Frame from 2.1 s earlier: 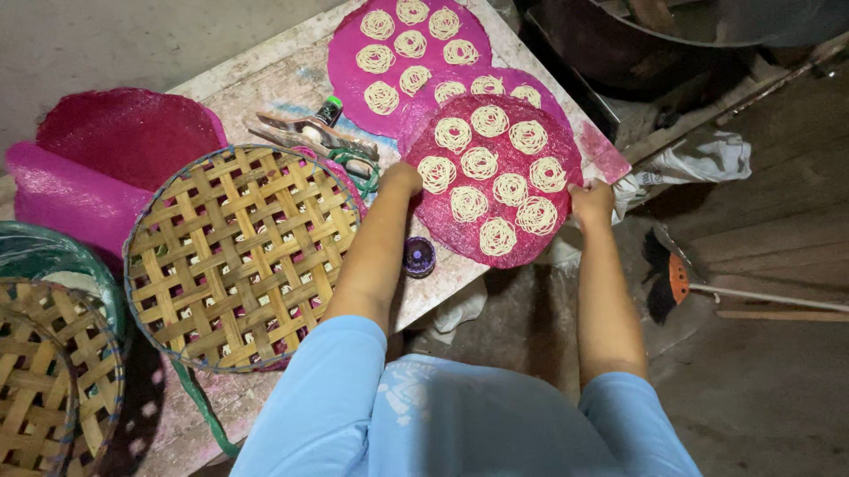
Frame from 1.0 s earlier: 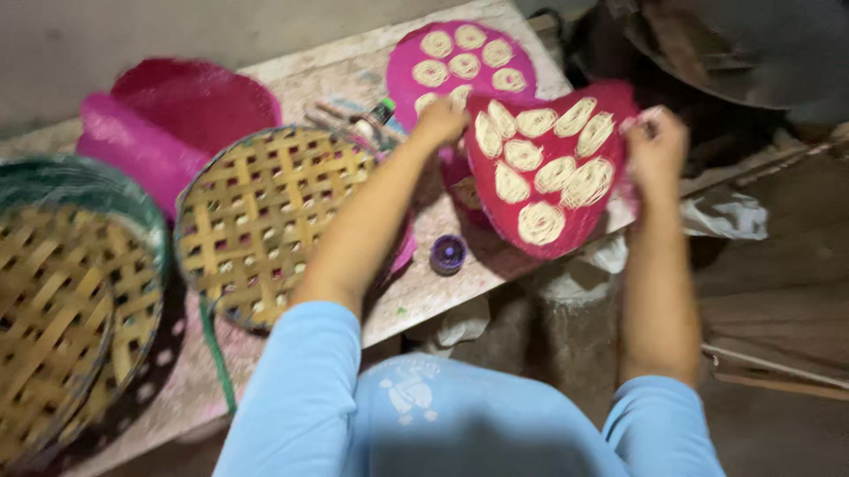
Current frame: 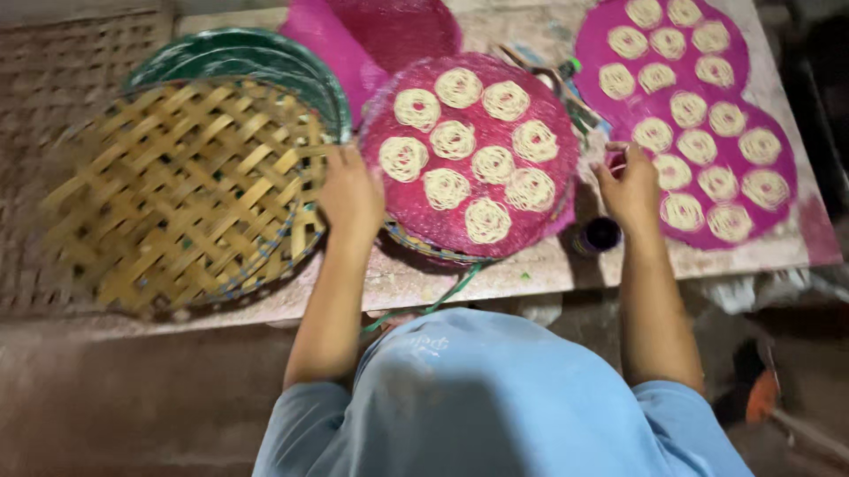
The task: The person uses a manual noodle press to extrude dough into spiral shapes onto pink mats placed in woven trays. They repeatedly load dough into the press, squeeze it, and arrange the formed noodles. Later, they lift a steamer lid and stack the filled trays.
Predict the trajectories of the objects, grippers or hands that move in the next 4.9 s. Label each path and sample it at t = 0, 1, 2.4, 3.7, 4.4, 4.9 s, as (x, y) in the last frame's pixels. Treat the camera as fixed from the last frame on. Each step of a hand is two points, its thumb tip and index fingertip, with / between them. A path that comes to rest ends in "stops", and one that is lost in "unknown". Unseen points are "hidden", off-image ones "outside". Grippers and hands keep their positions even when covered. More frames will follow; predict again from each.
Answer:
bright pink mat with eleven noodle spirals: (710, 166) (710, 166) (710, 166) (710, 166) (710, 166) (758, 163)
round woven bamboo tray: (170, 199) (170, 199) (182, 209) (466, 159) (473, 253) (473, 253)
small purple plastic cup: (601, 235) (488, 217) (561, 106) hidden hidden hidden
small purple plastic cup: hidden (486, 227) (426, 226) hidden hidden hidden
small dark blue-purple plastic cup: hidden (488, 223) (393, 102) hidden hidden hidden
left hand: (376, 171)/(356, 148) (371, 201)/(362, 175) (130, 301)/(114, 298) (369, 193)/(349, 169) (667, 142)/(656, 125) (622, 154)/(597, 144)
right hand: (594, 167)/(606, 150) (486, 250)/(492, 197) (536, 122)/(588, 88) (566, 188)/(579, 172) (798, 203)/(810, 211) (782, 195)/(795, 208)

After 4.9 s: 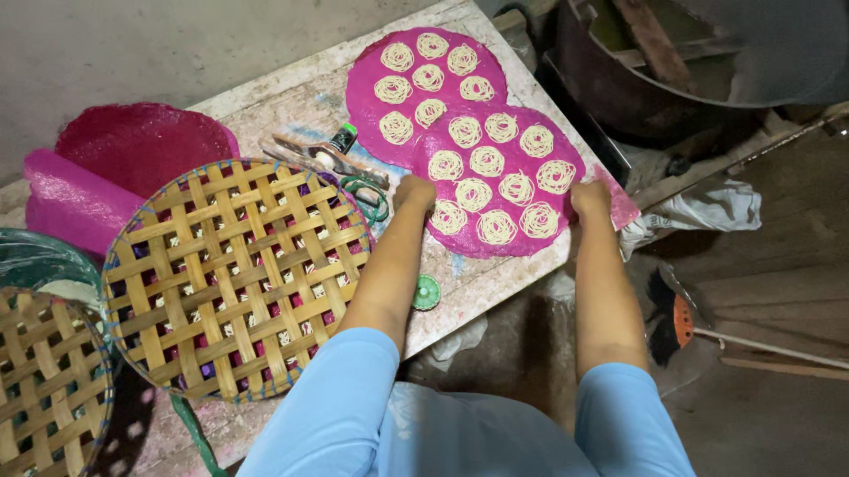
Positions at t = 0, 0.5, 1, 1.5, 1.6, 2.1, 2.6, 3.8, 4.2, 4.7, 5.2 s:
bright pink mat with eleven noodle spirals: (497, 179) (503, 174) (336, 167) (254, 254) (253, 258) (240, 261) (240, 261) (240, 261) (240, 261) (240, 261) hidden
round woven bamboo tray: (33, 387) (33, 387) (33, 387) (33, 387) (33, 387) (33, 387) (33, 387) (58, 381) (71, 382) outside (267, 223)
small green plastic cup: (424, 291) (424, 291) (424, 291) (424, 291) (424, 291) (424, 291) (433, 277) (105, 246) (102, 240) (309, 147) hidden
left hand: (431, 184)/(409, 180) (440, 137)/(430, 138) (200, 127)/(199, 129) (164, 303)/(151, 297) (163, 316)/(145, 308) (154, 320)/(129, 301) (136, 340)/(111, 329) outside outside outside (72, 336)/(47, 312)
right hand: (567, 172)/(586, 175) (566, 147)/(574, 147) (425, 83)/(422, 77) (376, 193)/(377, 192) (393, 201)/(392, 195) (405, 226)/(402, 225) (440, 280)/(446, 236) (166, 262)/(117, 214) (153, 258)/(124, 204) (312, 164)/(337, 117) (348, 188)/(337, 162)

